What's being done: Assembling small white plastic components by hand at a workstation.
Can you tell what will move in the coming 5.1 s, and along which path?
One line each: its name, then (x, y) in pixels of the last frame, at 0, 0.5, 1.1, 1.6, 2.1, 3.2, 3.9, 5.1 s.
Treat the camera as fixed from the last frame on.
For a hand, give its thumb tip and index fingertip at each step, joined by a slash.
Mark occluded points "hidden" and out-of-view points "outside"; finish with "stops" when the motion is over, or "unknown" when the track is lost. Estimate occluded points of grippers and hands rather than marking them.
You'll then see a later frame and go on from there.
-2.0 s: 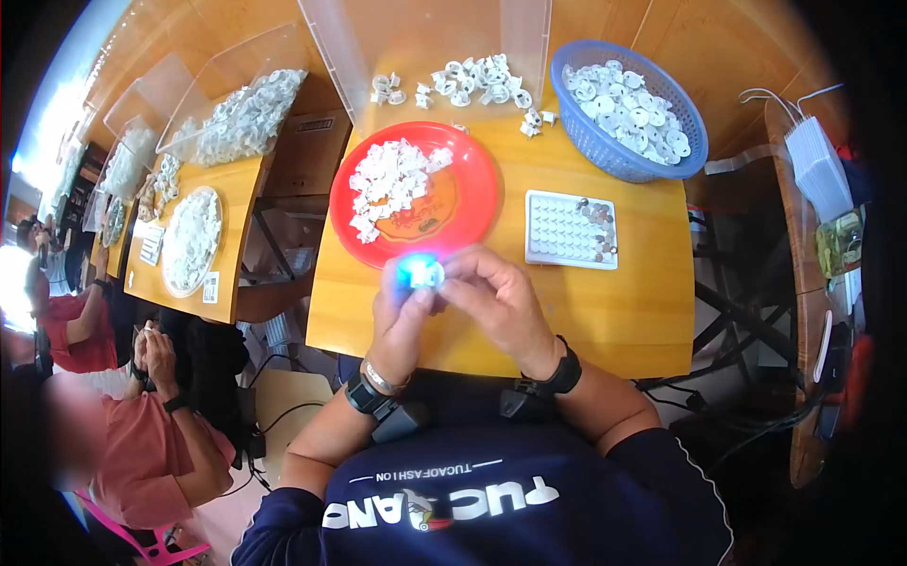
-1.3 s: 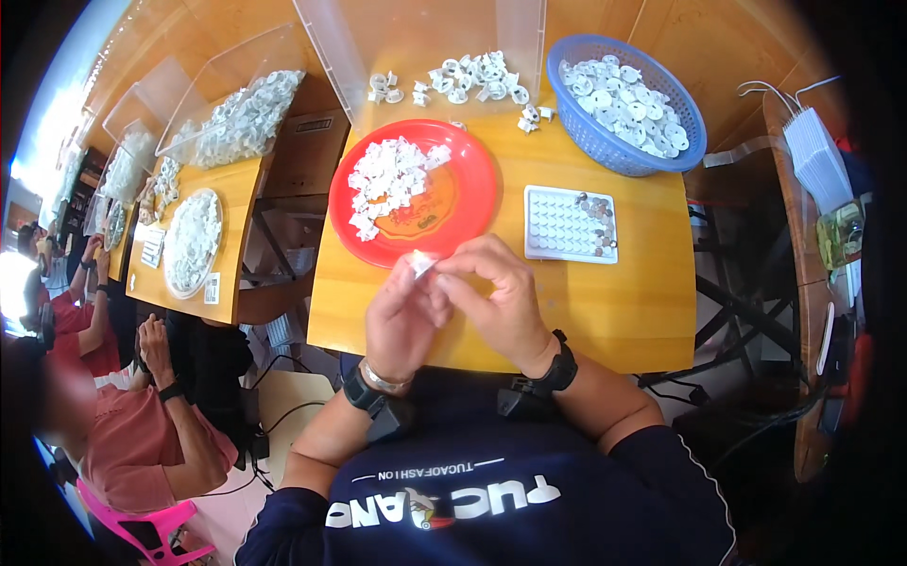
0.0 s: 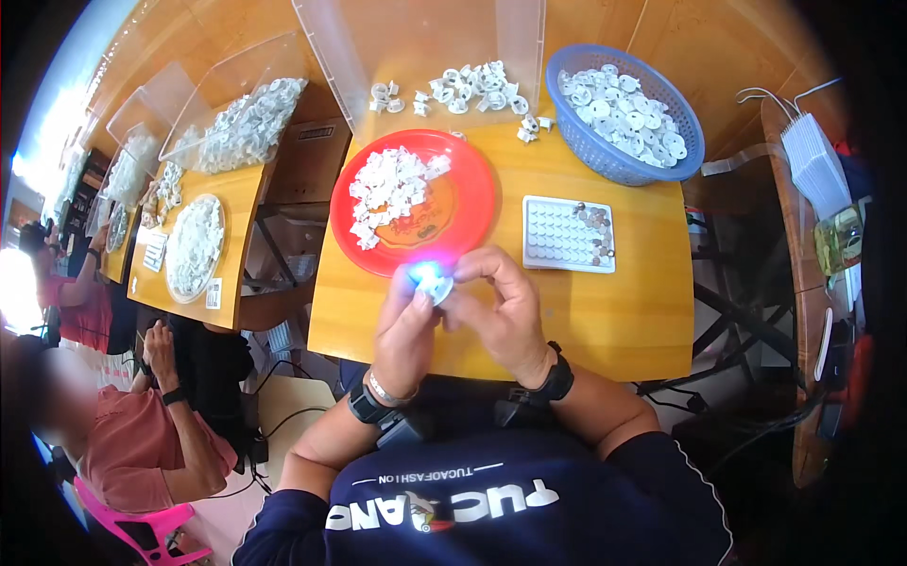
left hand: (415, 290)/(439, 270) (416, 294)/(445, 284) (418, 304)/(452, 279) (412, 303)/(440, 285) (417, 306)/(432, 282) (436, 310)/(436, 294) (433, 307)/(433, 286) (432, 300)/(433, 281)

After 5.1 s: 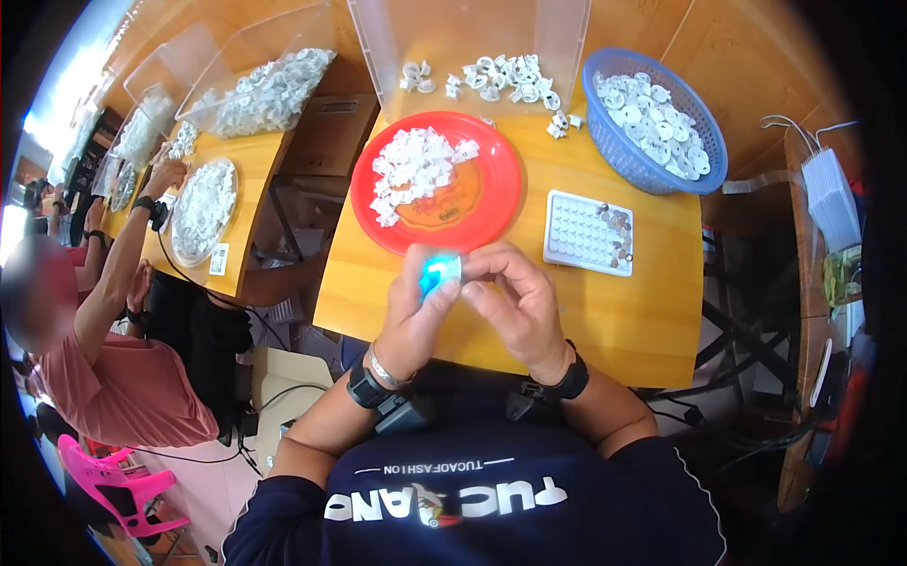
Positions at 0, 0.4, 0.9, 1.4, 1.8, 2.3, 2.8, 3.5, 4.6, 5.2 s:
small white LED light module: (444, 270) (449, 273) (453, 281) (437, 263) (339, 260) (349, 275) (413, 293) (385, 309) (408, 323) (414, 312)
left hand: (451, 284)/(453, 265) (456, 286)/(451, 262) (463, 295)/(459, 271) (446, 274)/(438, 250) (358, 262)/(344, 248) (368, 282)/(347, 261) (431, 314)/(405, 271) (367, 326)/(394, 287) (426, 348)/(416, 302) (421, 332)/(410, 289)
right hand: (467, 292)/(469, 278) (472, 281)/(466, 271) (475, 283)/(477, 277) (474, 271)/(474, 260) (467, 281)/(464, 274) (455, 293)/(450, 280) (428, 314)/(428, 279) (412, 346)/(420, 306) (425, 346)/(436, 326) (436, 338)/(437, 311)

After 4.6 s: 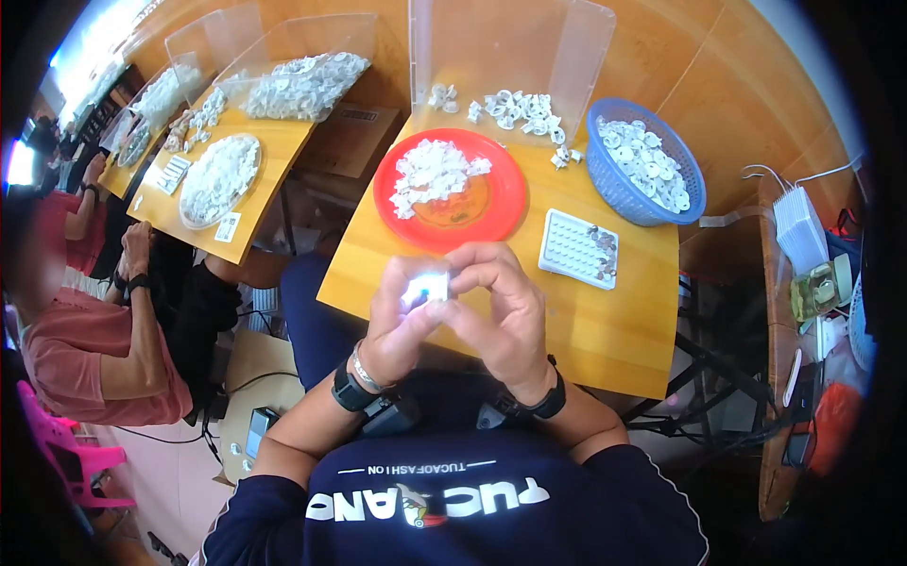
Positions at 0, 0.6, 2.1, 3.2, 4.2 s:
left hand: (443, 312)/(435, 274) (438, 299)/(431, 263) (397, 267)/(434, 269) (403, 272)/(430, 276) (413, 274)/(436, 277)
right hand: (443, 308)/(457, 290) (452, 305)/(456, 280) (456, 282)/(454, 273) (437, 300)/(444, 271) (432, 303)/(440, 279)

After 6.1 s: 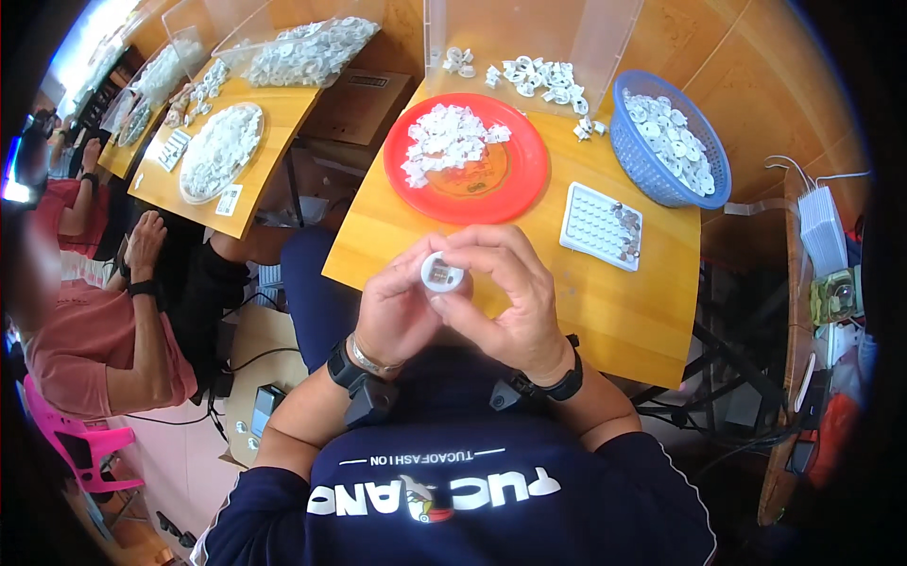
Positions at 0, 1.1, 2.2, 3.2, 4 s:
left hand: (414, 248)/(448, 256) (413, 253)/(447, 242) (427, 267)/(444, 242) stops
right hand: (448, 293)/(451, 257) (530, 560)/outside (457, 260)/(460, 253) (455, 269)/(461, 261) (445, 285)/(459, 264)

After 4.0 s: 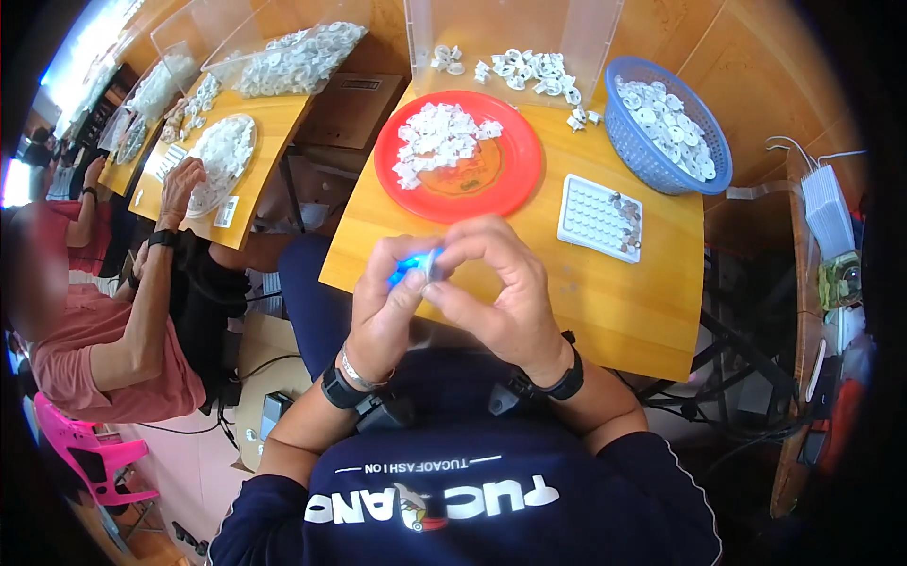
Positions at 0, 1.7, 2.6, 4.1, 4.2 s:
small white LED light module: (425, 266) (414, 257) (423, 260) (437, 252) (439, 251)
left hand: (418, 275)/(432, 247) (412, 260)/(430, 226) (398, 253)/(425, 240) (420, 252)/(429, 233) (423, 250)/(432, 231)
right hand: (436, 288)/(448, 266) (427, 277)/(436, 261) (439, 273)/(446, 251) (439, 266)/(453, 250) (440, 264)/(455, 248)

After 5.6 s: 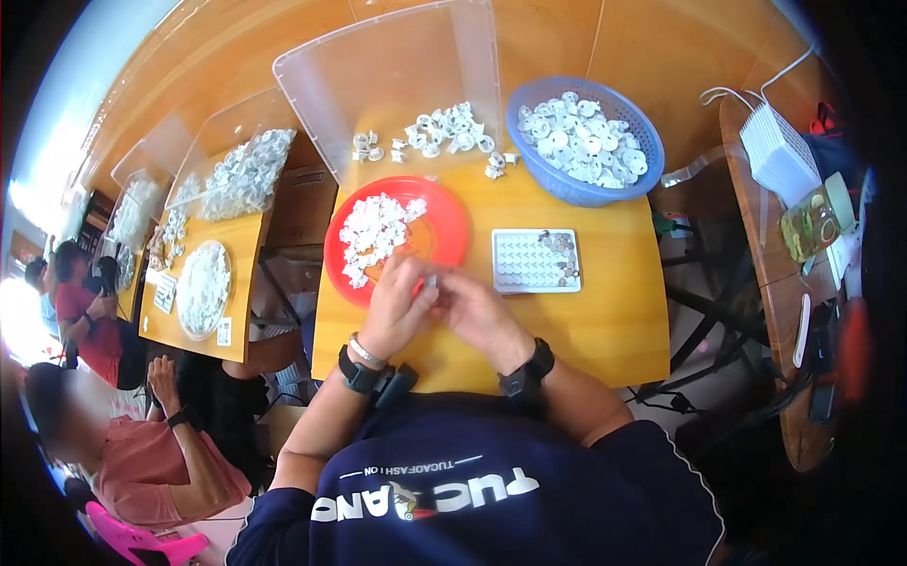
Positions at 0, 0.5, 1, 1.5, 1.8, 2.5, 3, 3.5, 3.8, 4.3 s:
small white LED light module: (429, 283) (432, 295) (419, 284) (323, 283) (251, 357) hidden hidden hidden hidden hidden
left hand: (433, 291)/(437, 270) (435, 301)/(444, 277) (421, 289)/(424, 272) (308, 288)/(316, 271) (243, 363)/(244, 350) (287, 494)/(288, 493) (326, 512)/(324, 516) (266, 505)/(264, 503) (219, 431)/(216, 423) (398, 192)/(401, 186)
right hand: (443, 272)/(427, 270) (439, 290)/(422, 281) (440, 279)/(420, 277) (449, 279)/(437, 272) (441, 279)/(432, 282) (390, 312)/(400, 316) (389, 307)/(399, 311) (412, 309)/(413, 310) (452, 303)/(449, 300) (450, 293)/(451, 296)

